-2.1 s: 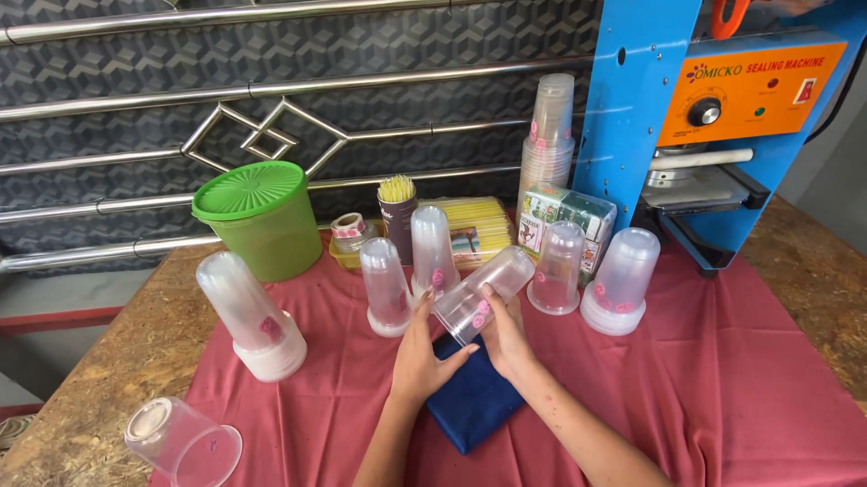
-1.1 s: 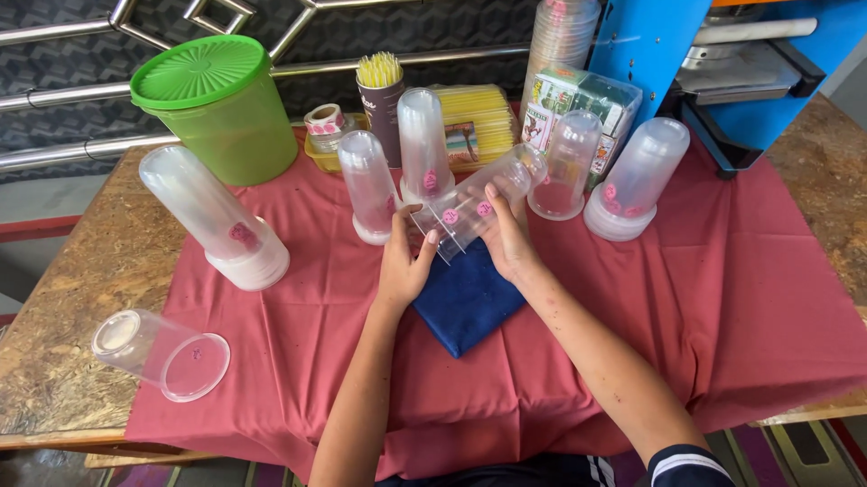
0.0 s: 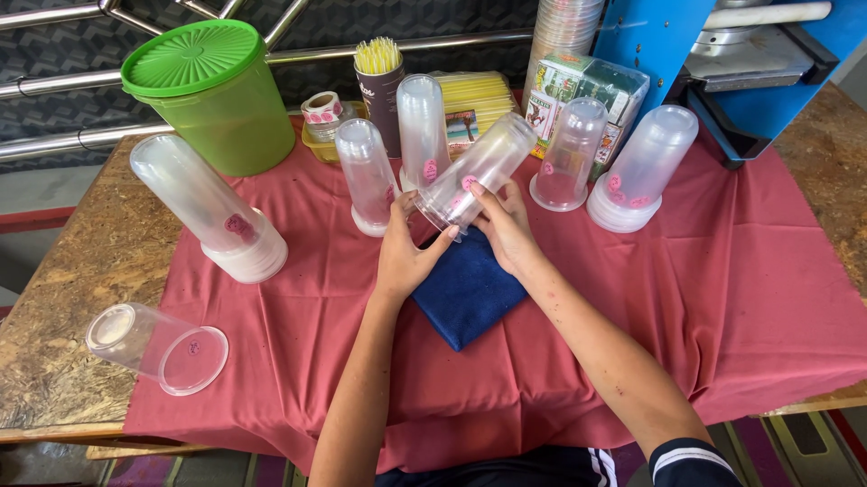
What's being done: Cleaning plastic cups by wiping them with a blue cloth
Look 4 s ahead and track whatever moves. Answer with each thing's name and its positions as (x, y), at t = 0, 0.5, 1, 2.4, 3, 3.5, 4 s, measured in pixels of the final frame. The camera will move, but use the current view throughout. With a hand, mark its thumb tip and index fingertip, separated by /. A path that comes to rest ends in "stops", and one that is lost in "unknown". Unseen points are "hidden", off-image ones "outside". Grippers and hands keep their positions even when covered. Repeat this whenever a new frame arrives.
clear plastic cup with pink sticker: (469, 179) (459, 194) (437, 177) (465, 193) (457, 188) (464, 211) (443, 196)
clear plastic cup with pink sticker: (481, 168) (560, 135) (533, 171) (501, 148) stops
left hand: (458, 229)/(415, 191) (459, 241)/(426, 197) (452, 227)/(411, 194) (427, 223)/(431, 205) (422, 219)/(417, 208) (426, 211)/(432, 216) (370, 214)/(416, 189)
right hand: (473, 185)/(486, 173) (529, 159)/(583, 132) (568, 157)/(523, 136) (504, 175)/(488, 159) (494, 182)/(492, 159) (481, 198)/(491, 156) (450, 226)/(473, 174)

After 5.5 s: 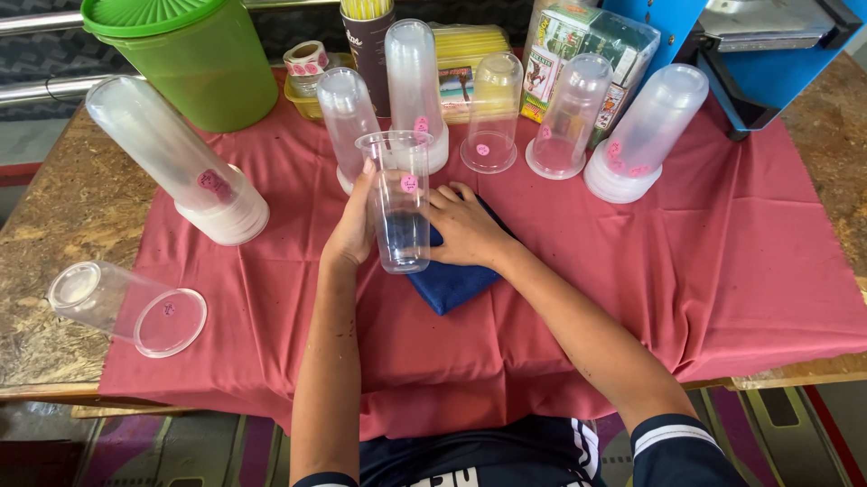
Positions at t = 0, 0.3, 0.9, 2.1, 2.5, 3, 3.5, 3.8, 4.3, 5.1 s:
clear plastic cup with pink sticker: (400, 202) (400, 201) (396, 217) (389, 197) (383, 192) (381, 192) (385, 197) (387, 193) stops
blue cloth: (454, 257) (457, 246) (448, 201) (456, 179) (436, 194) (440, 198) (438, 200) (436, 199) (432, 197) (444, 190)
left hand: (369, 160)/(411, 169) (367, 162)/(412, 168) (368, 167)/(418, 184) (343, 158)/(406, 163) (336, 160)/(397, 162) (331, 156)/(404, 157) (336, 161)/(410, 162) (339, 159)/(408, 163) (350, 154)/(395, 159) (352, 153)/(401, 153)
right hand: (404, 258)/(411, 212) (416, 218)/(429, 202) (438, 179)/(470, 142) (460, 145)/(441, 158) (440, 180)/(441, 160) (451, 180)/(464, 146) (418, 205)/(433, 166) (423, 197)/(432, 162) (441, 179)/(436, 159) (450, 159)/(458, 150)

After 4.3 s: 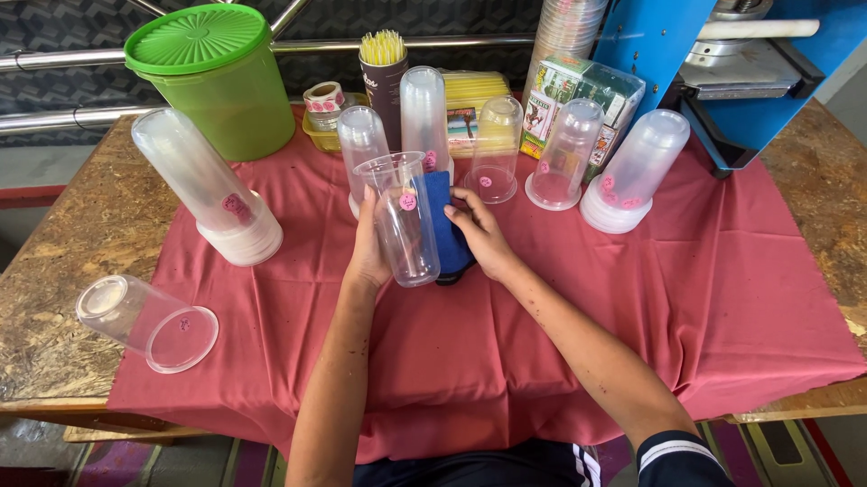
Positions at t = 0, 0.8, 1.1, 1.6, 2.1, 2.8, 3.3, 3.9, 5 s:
clear plastic cup with pink sticker: (404, 218) (405, 219) (389, 209) (405, 223) (420, 231) (396, 226) (396, 227) (415, 244) (412, 238)
blue cloth: (442, 225) (453, 218) (462, 208) (469, 222) (462, 226) (442, 223) (454, 212) (428, 228) (409, 274)
left hand: (367, 184)/(408, 190) (369, 183)/(413, 184) (347, 181)/(394, 179) (373, 182)/(418, 189) (387, 195)/(429, 195) (352, 192)/(408, 185) (355, 196)/(403, 193) (393, 201)/(434, 212) (389, 200)/(438, 211)
right hand: (449, 209)/(445, 191) (459, 191)/(466, 183) (480, 171)/(493, 151) (477, 188)/(495, 174) (452, 209)/(446, 194) (426, 241)/(428, 189) (458, 226)/(463, 174) (426, 261)/(418, 216) (405, 309)/(390, 288)

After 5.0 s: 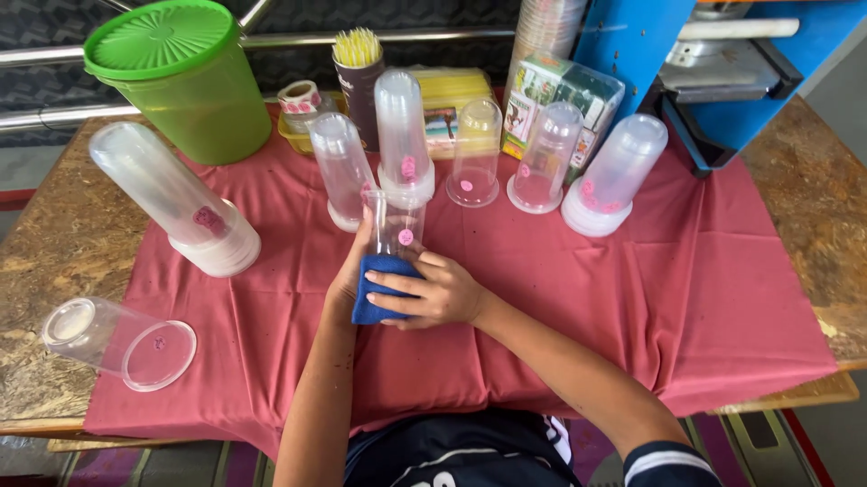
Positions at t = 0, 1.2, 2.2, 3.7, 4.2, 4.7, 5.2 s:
clear plastic cup with pink sticker: (393, 246) (407, 256) (407, 255) (408, 245) stops
blue cloth: (387, 288) (417, 227) (416, 227) (403, 249) stops
left hand: (368, 209)/(419, 218) (385, 207)/(428, 227) (377, 205)/(422, 220) (386, 205)/(424, 220) stops
right hand: (385, 324)/(369, 302) (407, 253)/(400, 225) (406, 250)/(404, 219) (401, 272)/(392, 243) stops

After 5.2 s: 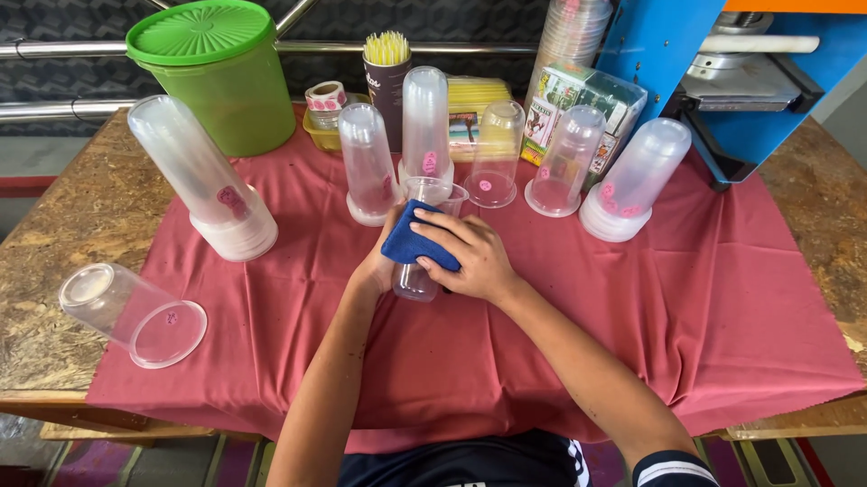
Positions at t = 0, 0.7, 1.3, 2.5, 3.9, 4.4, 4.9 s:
blue cloth: (421, 237) (421, 233) (426, 237) (432, 239) (450, 212) (448, 214) (445, 217)
left hand: (405, 201)/(440, 215) (407, 198)/(439, 211) (390, 181)/(437, 197) (410, 201)/(419, 212) (416, 192)/(445, 218) (409, 194)/(448, 215) (422, 205)/(447, 219)
right hand: (420, 258)/(412, 227) (418, 255)/(414, 219) (422, 255)/(420, 222) (430, 239)/(426, 214) (453, 207)/(452, 186) (450, 209)/(450, 188) (447, 213)/(448, 189)

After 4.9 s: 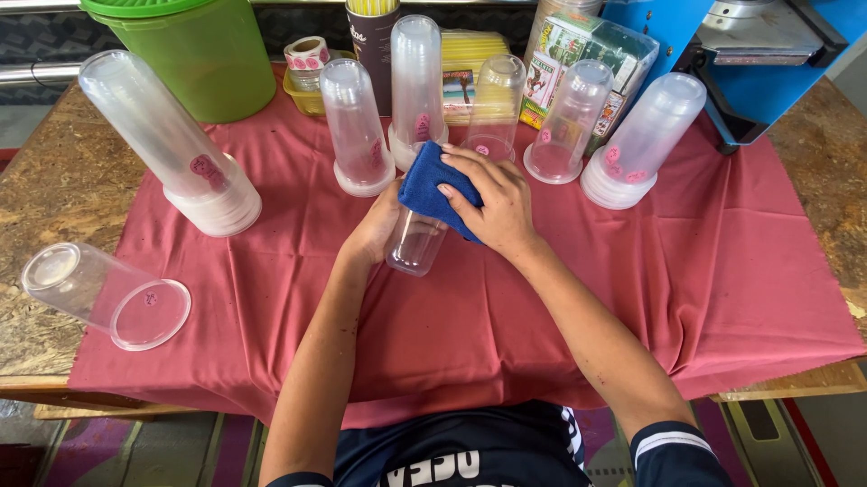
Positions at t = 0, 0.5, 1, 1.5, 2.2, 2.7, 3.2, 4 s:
clear plastic cup with pink sticker: (424, 214) (424, 208) (420, 198) (419, 194) (424, 201) (428, 200) (428, 207) (429, 207)
blue cloth: (439, 188) (438, 189) (434, 196) (419, 224) (417, 231) (427, 209) (441, 189) (441, 188)
left hand: (414, 176)/(440, 190) (396, 160)/(436, 173) (384, 162)/(398, 158) (392, 162)/(399, 165) (407, 162)/(422, 163) (401, 153)/(421, 154) (410, 161)/(424, 155) (410, 161)/(424, 155)
right hand: (441, 184)/(441, 157) (441, 186)/(439, 161) (434, 189)/(433, 166) (423, 216)/(413, 199) (414, 223)/(409, 205) (428, 202)/(425, 183) (448, 178)/(446, 160) (448, 178)/(447, 161)

